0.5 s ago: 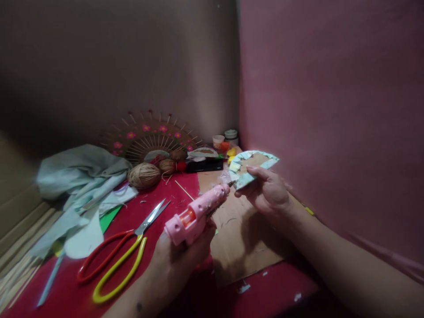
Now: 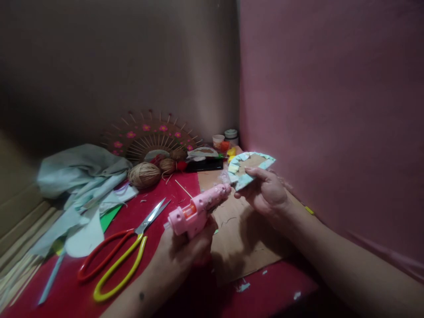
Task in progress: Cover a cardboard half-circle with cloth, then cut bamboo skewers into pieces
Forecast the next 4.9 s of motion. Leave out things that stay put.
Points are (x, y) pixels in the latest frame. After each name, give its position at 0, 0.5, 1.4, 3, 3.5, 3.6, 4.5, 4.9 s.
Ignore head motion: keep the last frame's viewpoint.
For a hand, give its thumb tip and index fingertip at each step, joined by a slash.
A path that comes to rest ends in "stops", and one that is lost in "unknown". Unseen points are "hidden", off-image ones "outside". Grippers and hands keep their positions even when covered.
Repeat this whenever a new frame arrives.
right hand: (244, 169)/(242, 169) (242, 171)/(237, 171) (243, 171)/(239, 172) (241, 172)/(237, 180) (239, 174)/(235, 180) (238, 176)/(234, 180) (234, 182)/(226, 181) (234, 182)/(226, 183)

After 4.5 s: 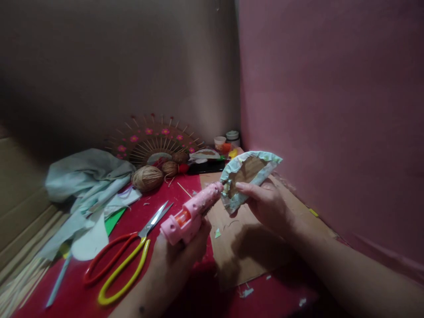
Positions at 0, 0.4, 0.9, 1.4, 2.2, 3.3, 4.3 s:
pink hot glue gun: (193, 214) (192, 214) (189, 215) (189, 215) (189, 215) (189, 217) (182, 217)
cloth-covered cardboard half-circle: (248, 173) (247, 174) (248, 172) (245, 174) (246, 175) (239, 185) (240, 183)
left hand: (208, 223)/(206, 237) (210, 224)/(204, 244) (207, 225)/(200, 250) unknown
right hand: (236, 184)/(228, 184) (235, 185)/(228, 186) (238, 181)/(231, 180) (234, 186)/(228, 186) (235, 185)/(231, 187) (227, 201)/(229, 207) (228, 199)/(228, 208)

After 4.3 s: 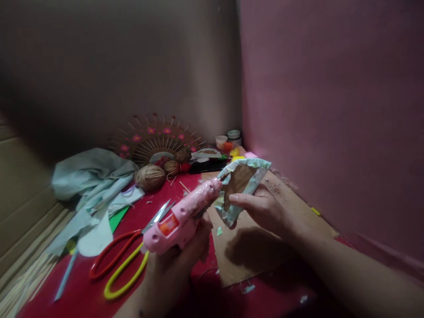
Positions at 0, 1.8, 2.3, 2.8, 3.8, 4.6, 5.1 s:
pink hot glue gun: (184, 216) (183, 215) (244, 214) (279, 214) (286, 206) stops
cloth-covered cardboard half-circle: (241, 182) (257, 163) (296, 176) (350, 193) (223, 200) (196, 260) (196, 262)
right hand: (229, 199)/(230, 207) (241, 178)/(238, 182) unknown

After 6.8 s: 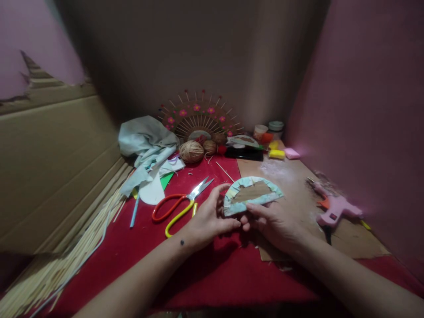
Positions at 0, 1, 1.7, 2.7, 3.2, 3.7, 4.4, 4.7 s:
cloth-covered cardboard half-circle: (252, 194) (243, 199) (210, 223) (227, 179) (218, 196) (230, 189) stops
red and yellow handled scissors: (185, 202) (188, 203) (170, 198) (174, 197) (175, 197) (171, 197) (172, 193) (172, 193)
left hand: (244, 224)/(233, 188) (203, 213)/(206, 191) (169, 205)/(167, 195) (174, 202)/(171, 195) (174, 202)/(171, 194) (171, 202)/(167, 194) (243, 193)/(241, 188) (240, 215)/(244, 198)
right hand: (246, 205)/(240, 199) (256, 197)/(250, 192) (228, 216)/(223, 204) (242, 176)/(243, 168) (230, 186)/(232, 184) (241, 179)/(239, 185) (238, 194)/(234, 192) (237, 210)/(239, 208)

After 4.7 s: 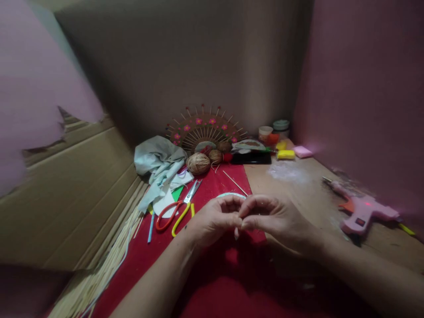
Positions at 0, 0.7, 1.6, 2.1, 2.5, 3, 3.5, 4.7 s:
left hand: (247, 228)/(250, 208) (244, 240)/(248, 207) (244, 215)/(247, 205) (244, 210)/(249, 224) (244, 209)/(249, 225) (240, 210)/(254, 218) (242, 206)/(250, 236) (243, 207)/(257, 233)
right hand: (241, 224)/(242, 221) (238, 236)/(241, 239) (247, 220)/(240, 225) (246, 220)/(243, 221) (249, 219)/(243, 222) (256, 199)/(253, 201) (248, 211)/(238, 212) (250, 211)/(244, 215)

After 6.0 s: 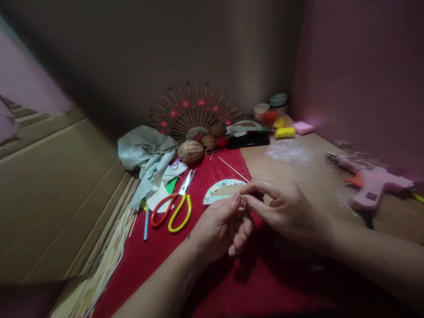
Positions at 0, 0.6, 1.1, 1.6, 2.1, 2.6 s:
left hand: (239, 193)/(252, 212) (232, 187)/(243, 197) (239, 191)/(254, 213) (240, 192)/(253, 209) (243, 194)/(254, 210) (243, 195)/(248, 206)
right hand: (248, 196)/(241, 199) (249, 189)/(250, 197) (247, 198)/(239, 203) (249, 191)/(244, 198) stops

